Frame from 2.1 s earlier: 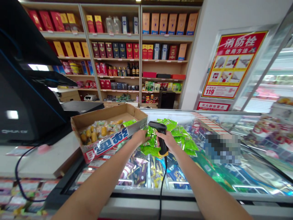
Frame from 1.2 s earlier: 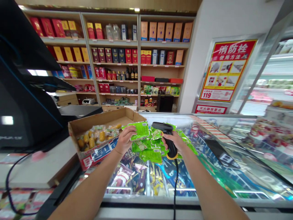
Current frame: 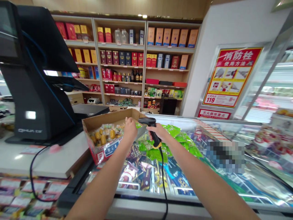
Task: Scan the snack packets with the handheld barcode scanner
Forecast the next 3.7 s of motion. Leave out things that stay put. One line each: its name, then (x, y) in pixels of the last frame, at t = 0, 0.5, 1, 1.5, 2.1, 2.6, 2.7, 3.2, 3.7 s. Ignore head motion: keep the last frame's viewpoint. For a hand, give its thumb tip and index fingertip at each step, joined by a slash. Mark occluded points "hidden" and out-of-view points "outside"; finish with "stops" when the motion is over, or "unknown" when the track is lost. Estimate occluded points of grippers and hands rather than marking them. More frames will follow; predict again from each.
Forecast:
black handheld barcode scanner: (152, 130) (167, 137) (169, 140) (170, 143) (169, 145) (151, 129) (150, 129) (169, 134) (171, 139)
green snack packet: hidden (153, 146) (147, 135) (145, 129) (144, 128) (129, 118) (133, 127) hidden hidden
green snack packet: (156, 155) (156, 155) (156, 155) (156, 155) (156, 155) (156, 155) (156, 155) (159, 156) (152, 142)
left hand: (132, 126)/(136, 122) (150, 151)/(150, 142) (142, 134)/(143, 136) (139, 129)/(140, 131) (138, 129)/(139, 130) (128, 116)/(127, 114) (127, 116)/(125, 113) (157, 152)/(154, 145) (152, 145)/(148, 140)
right hand: (146, 128)/(150, 132) (162, 134)/(163, 137) (164, 138)/(164, 140) (164, 145)/(165, 146) (162, 145)/(164, 147) (144, 129)/(148, 132) (142, 128)/(147, 131) (163, 132)/(165, 136) (165, 137)/(166, 140)

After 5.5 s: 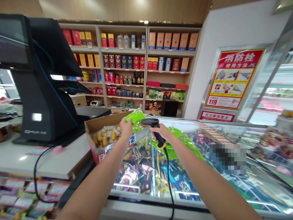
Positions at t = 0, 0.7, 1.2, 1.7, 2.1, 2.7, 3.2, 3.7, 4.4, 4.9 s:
black handheld barcode scanner: (156, 130) (174, 132) (179, 136) (177, 137) (176, 138) (170, 145) (168, 143) (154, 130) (174, 137) (173, 137)
green snack packet: hidden (161, 135) (159, 136) (157, 137) (153, 133) (154, 128) (148, 123) hidden hidden hidden
left hand: (131, 118)/(130, 118) (156, 135)/(157, 133) unknown
right hand: (149, 129)/(153, 133) (169, 130)/(169, 132) (175, 135)/(174, 135) (172, 136)/(171, 137) (171, 138)/(170, 138) (164, 146)/(164, 147) (162, 143)/(162, 143) (147, 130)/(150, 133) (169, 135)/(171, 139) (167, 137)/(169, 139)

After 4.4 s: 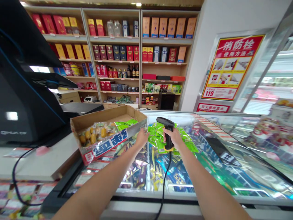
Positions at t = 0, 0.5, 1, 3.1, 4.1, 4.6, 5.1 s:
black handheld barcode scanner: (168, 131) (166, 131) (167, 133) (169, 135) (168, 136) (167, 137) (148, 125)
green snack packet: (152, 132) (147, 131) (143, 128) hidden hidden hidden hidden
green snack packet: hidden hidden hidden (152, 138) (144, 127) (143, 125) (128, 120)
left hand: (149, 133)/(147, 129) (144, 129)/(142, 130) (139, 129)/(135, 131) (150, 138)/(146, 138) (136, 125)/(136, 127) (135, 124)/(134, 126) (122, 119)/(119, 114)
right hand: (162, 129)/(164, 133) (160, 131)/(162, 133) (161, 134)/(161, 134) (163, 133)/(165, 138) (162, 135)/(162, 136) (162, 136)/(162, 137) (142, 124)/(145, 128)

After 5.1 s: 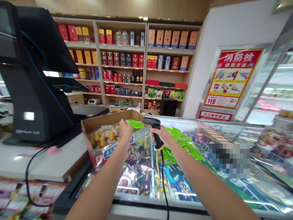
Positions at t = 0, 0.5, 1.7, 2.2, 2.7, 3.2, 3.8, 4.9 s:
black handheld barcode scanner: (156, 130) (167, 136) (184, 146) (181, 147) (181, 147) (160, 131) (175, 139) (172, 143)
green snack packet: hidden hidden (155, 136) (156, 137) (156, 136) (138, 121) hidden hidden
pile of green snack packets: (179, 145) (179, 145) (179, 145) (179, 145) (179, 145) (179, 145) (179, 145) (158, 149)
left hand: (129, 123)/(126, 118) (144, 131)/(145, 123) (154, 135)/(147, 135) (155, 135)/(150, 136) (154, 134)/(150, 136) (133, 120)/(129, 118) (157, 134)/(155, 127) (156, 150)/(152, 143)
right hand: (150, 129)/(153, 134) (162, 134)/(163, 137) (179, 143)/(177, 143) (176, 146)/(176, 149) (175, 146)/(174, 147) (153, 129)/(157, 133) (170, 136)/(171, 139) (168, 141)/(168, 141)

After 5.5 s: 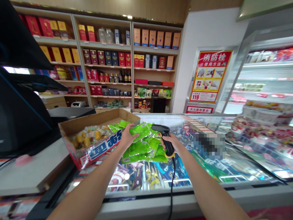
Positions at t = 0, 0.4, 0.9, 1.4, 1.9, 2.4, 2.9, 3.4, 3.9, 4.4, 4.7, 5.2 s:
black handheld barcode scanner: (165, 137) (165, 139) (164, 140) (150, 130) (158, 134) (161, 137) (159, 140) (159, 141) (155, 137) (143, 131) (156, 135) (159, 137)
green snack packet: hidden hidden hidden hidden (142, 133) (138, 136) (137, 125) (138, 124) (134, 120) hidden hidden hidden
right hand: (163, 138)/(160, 137) (160, 140)/(159, 140) (159, 140)/(157, 139) (146, 130)/(144, 129) (154, 132)/(153, 132) (156, 136)/(156, 136) (155, 139)/(153, 139) (154, 140)/(154, 141) (151, 137)/(149, 137) (137, 131)/(137, 130) (151, 134)/(150, 134) (154, 135)/(153, 135)

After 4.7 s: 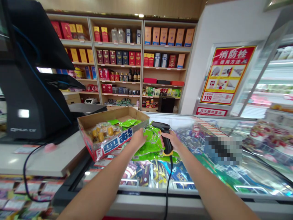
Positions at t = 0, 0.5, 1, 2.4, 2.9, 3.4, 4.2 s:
black handheld barcode scanner: (165, 135) (168, 137) (171, 135) (152, 128) (167, 136) (165, 136) (168, 136)
green snack packet: (148, 134) (148, 133) (147, 128) hidden hidden hidden hidden
green snack packet: hidden hidden hidden hidden (147, 136) (145, 133) (143, 126)
left hand: (146, 135)/(144, 130) (146, 136)/(144, 134) (146, 127)/(142, 126) (134, 120)/(133, 114) (145, 144)/(142, 137) (144, 134)/(142, 134) (147, 128)/(140, 123)
right hand: (161, 133)/(159, 133) (164, 135)/(162, 134) (166, 135)/(165, 134) (148, 127)/(149, 128) (162, 133)/(162, 134) (160, 135)/(161, 136) (163, 134)/(163, 135)

